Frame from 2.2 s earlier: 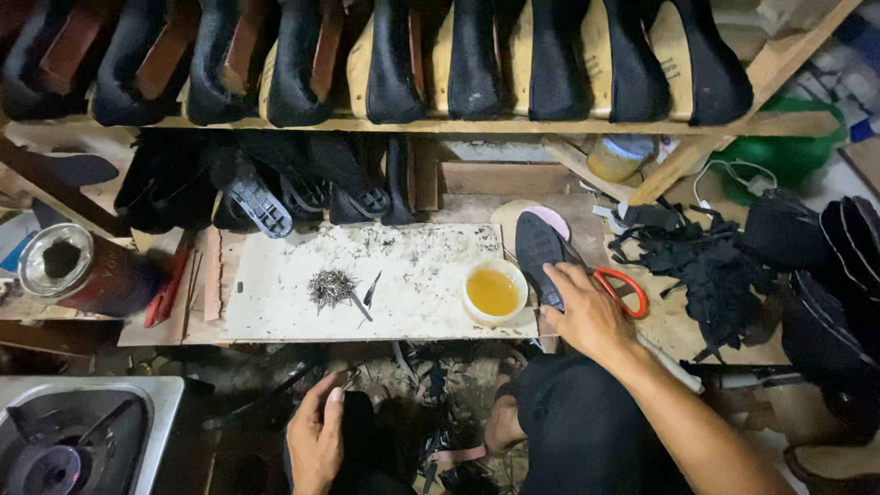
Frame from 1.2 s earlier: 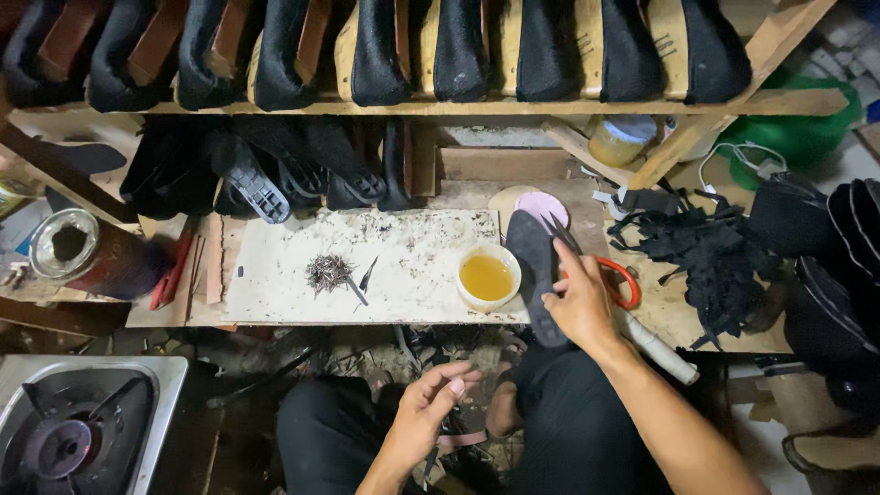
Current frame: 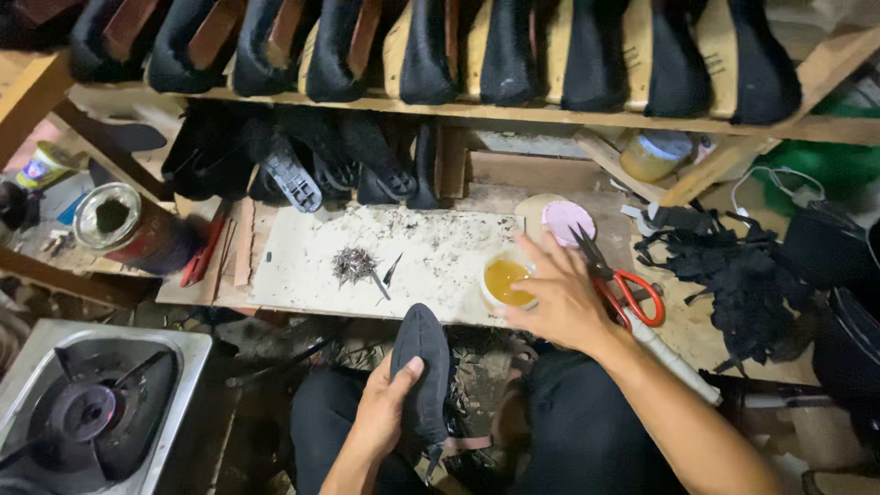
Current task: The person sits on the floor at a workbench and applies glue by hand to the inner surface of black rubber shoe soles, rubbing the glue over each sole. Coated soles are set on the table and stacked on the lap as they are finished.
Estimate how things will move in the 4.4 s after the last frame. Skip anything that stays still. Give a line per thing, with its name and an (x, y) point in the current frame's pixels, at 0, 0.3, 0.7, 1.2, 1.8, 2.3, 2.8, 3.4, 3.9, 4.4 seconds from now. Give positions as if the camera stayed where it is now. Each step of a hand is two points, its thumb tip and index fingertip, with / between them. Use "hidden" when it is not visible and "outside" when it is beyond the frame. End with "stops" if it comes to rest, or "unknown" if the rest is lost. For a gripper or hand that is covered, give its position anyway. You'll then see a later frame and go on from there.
black rubber shoe sole: (422, 374) (443, 385) (462, 406) (445, 367) (437, 357) (436, 345) (413, 314) (458, 403) (443, 400) (457, 400)
left hand: (417, 363)/(429, 350) (436, 362)/(451, 339) (458, 379)/(477, 362) (431, 334)/(440, 317) (429, 384)/(444, 342) (433, 364)/(440, 324) (446, 367)/(431, 321) (465, 401)/(468, 356) (445, 390)/(455, 344) (456, 401)/(468, 347)
right hand: (505, 318)/(516, 291) (500, 369)/(490, 342) (519, 338)/(490, 323) (477, 411)/(474, 366) (487, 382)/(468, 382) (495, 374)/(472, 366) (483, 371)/(488, 324) (485, 318)/(491, 275) (504, 339)/(506, 320) (505, 345)/(480, 325)

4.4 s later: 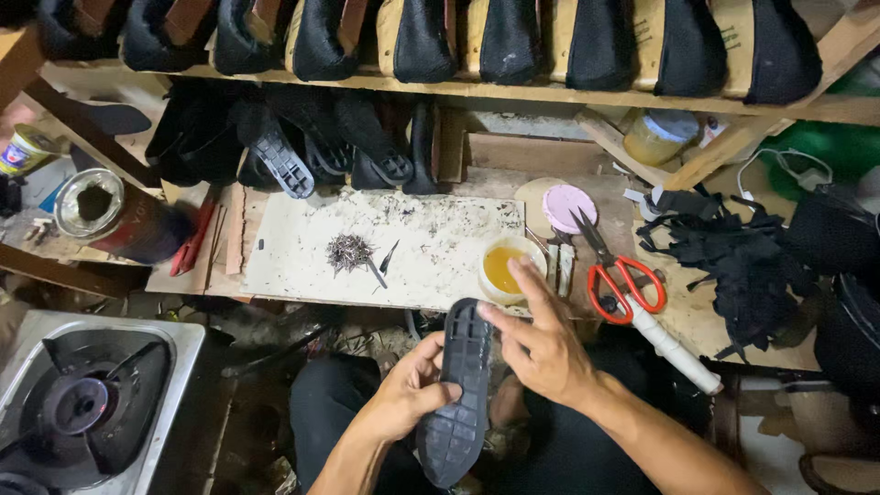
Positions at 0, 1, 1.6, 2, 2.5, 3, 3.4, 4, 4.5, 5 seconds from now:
black rubber shoe sole: (458, 392) (425, 362) (446, 361) (440, 348) (423, 320) (420, 324) (415, 406) (416, 394) (421, 397) (409, 371)
left hand: (457, 393)/(469, 337) (429, 390)/(430, 335) (451, 393)/(464, 333) (444, 375)/(449, 316) (441, 354)/(437, 299) (449, 395)/(442, 328) (354, 364)/(438, 344) (342, 364)/(424, 326) (342, 362)/(432, 323) (339, 335)/(421, 304)
right hand: (507, 336)/(481, 315) (506, 310)/(513, 281) (498, 359)/(469, 347) (492, 375)/(462, 358) (490, 372)/(462, 360) (487, 362)/(487, 299) (471, 322)/(473, 280) (500, 328)/(488, 310) (468, 356)/(452, 320) (419, 453)/(406, 406)

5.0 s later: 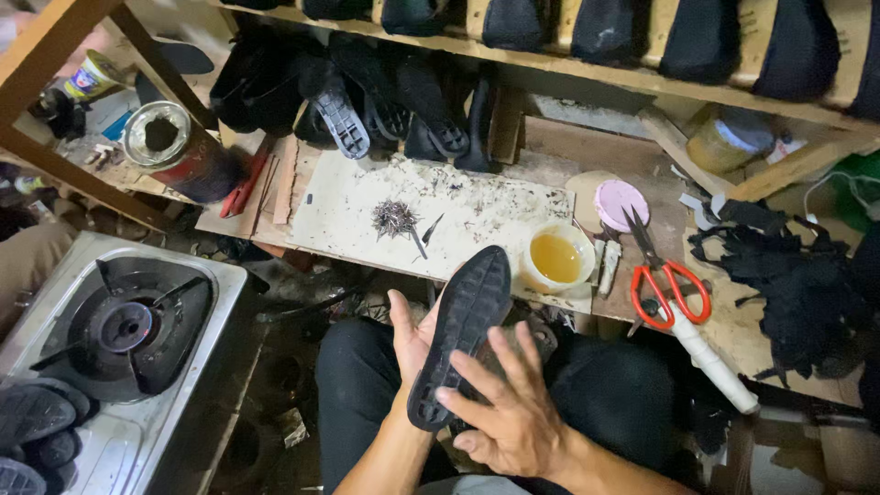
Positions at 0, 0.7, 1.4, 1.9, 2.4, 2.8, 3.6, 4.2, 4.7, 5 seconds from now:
black rubber shoe sole: (459, 337) (428, 299) (462, 98) (470, 98) stops
stack of black rubber soles: hidden hidden hidden hidden hidden hidden outside outside (709, 481) (512, 401)
left hand: (388, 294)/(473, 275) (355, 307)/(375, 251) (340, 311)/(335, 280) (354, 299)/(355, 276) (435, 318)/(429, 302) (612, 422)/(619, 389) (683, 431)/(683, 403) (690, 450)/(686, 413) outside/(706, 464) (490, 391)/(514, 370)
right hand: (459, 418)/(449, 371) (452, 377)/(462, 306) (452, 106)/(462, 41) (512, 200)/(515, 148) (708, 475)/(730, 456) outside outside outside outside/(802, 432) (532, 467)/(585, 409)

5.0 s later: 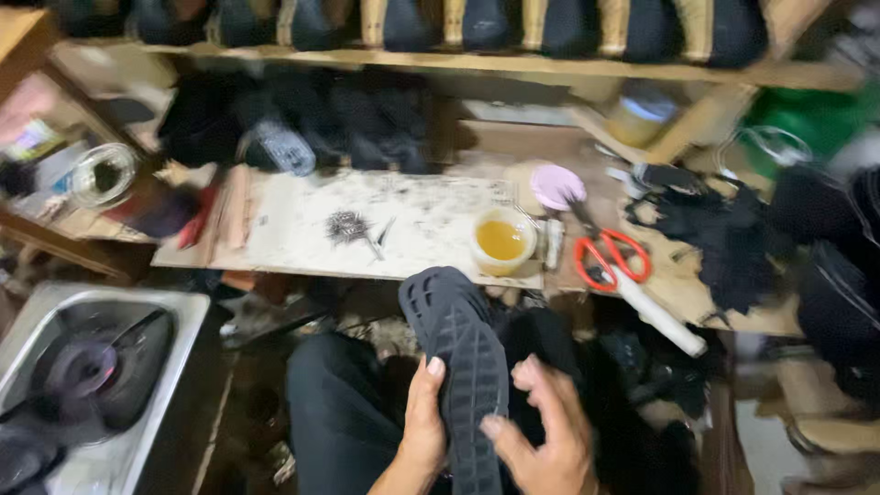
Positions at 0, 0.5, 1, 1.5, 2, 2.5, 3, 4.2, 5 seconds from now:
stack of black rubber soles: (461, 368) (398, 346) (375, 340) (358, 349) (372, 327) (427, 335) (473, 391) (429, 376) (396, 323)
black rubber shoe sole: hidden hidden (469, 351) (407, 240) stops
left hand: (437, 361)/(461, 341) (368, 353)/(393, 323) (369, 342)/(369, 312) (364, 361)/(359, 332) (340, 365)/(374, 317) (403, 398)/(423, 328) (460, 403)/(448, 359) (407, 365)/(427, 348) (387, 334)/(393, 309)
right hand: (484, 427)/(524, 360) (431, 419)/(443, 352) (438, 371)/(449, 319) (381, 256)/(384, 212) (400, 379)/(405, 321) (451, 389)/(467, 320) (520, 410)/(541, 341) outside/(669, 473) (572, 472)/(584, 443)

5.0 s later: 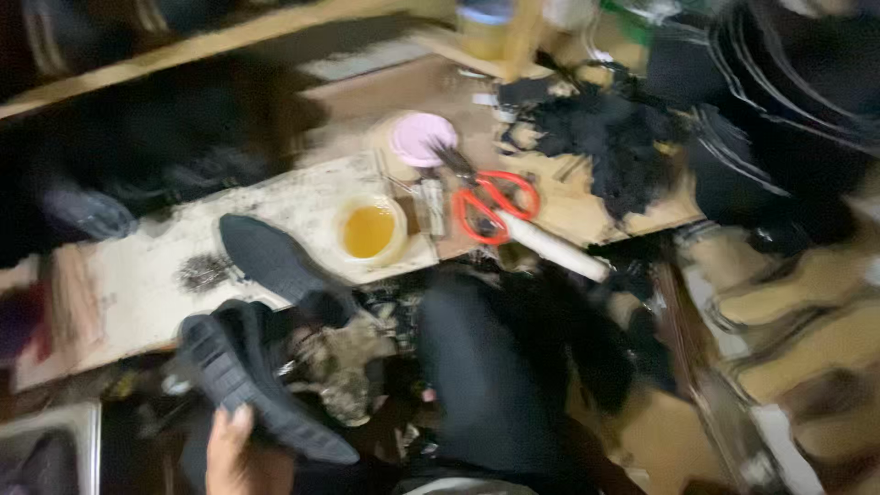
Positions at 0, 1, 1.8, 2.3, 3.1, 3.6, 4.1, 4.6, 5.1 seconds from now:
stack of black rubber soles: (259, 385) (154, 294) stops
black rubber shoe sole: hidden (236, 337) (307, 390) (279, 394) (274, 391) (262, 383) (266, 366) (227, 347) (196, 339)
left hand: (244, 407)/(255, 367) (226, 355)/(228, 340) (306, 383)/(322, 372) (268, 381)/(292, 346) (257, 369)/(272, 334) (263, 404)/(263, 356) (281, 406)/(283, 344) (243, 379)/(241, 325) (233, 349)/(210, 312)
right hand: (530, 420)/(537, 386) (409, 376)/(421, 307) (325, 282)/(313, 223) (334, 344)/(305, 315) (325, 365)/(283, 371) (342, 300)/(339, 247) (309, 370)/(272, 340) (299, 378)/(260, 395) (290, 388)/(239, 400)

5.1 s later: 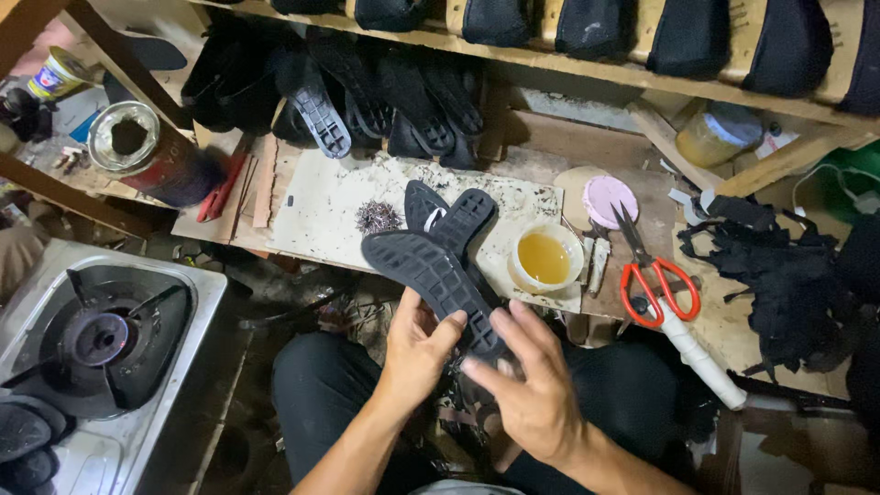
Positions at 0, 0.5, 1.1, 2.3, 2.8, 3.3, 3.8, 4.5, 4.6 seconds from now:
black rubber shoe sole: (440, 289) (495, 378) (456, 355) (464, 346) (465, 342) (444, 307) (445, 292) (437, 394) (430, 388)
left hand: (462, 312)/(453, 271) (432, 362)/(478, 340) (451, 363)/(460, 317) (463, 369)/(466, 308) (459, 370)/(477, 314) (447, 339)/(453, 286) (459, 317)/(447, 270) (375, 347)/(467, 331) (358, 351)/(453, 326)
right hand: (500, 371)/(471, 361) (540, 323)/(542, 260) (538, 290)/(553, 274) (551, 302)/(554, 276) (514, 365)/(478, 334) (508, 362)/(482, 367) (496, 377)/(471, 372) (523, 293)/(531, 252) (528, 308)/(542, 268)

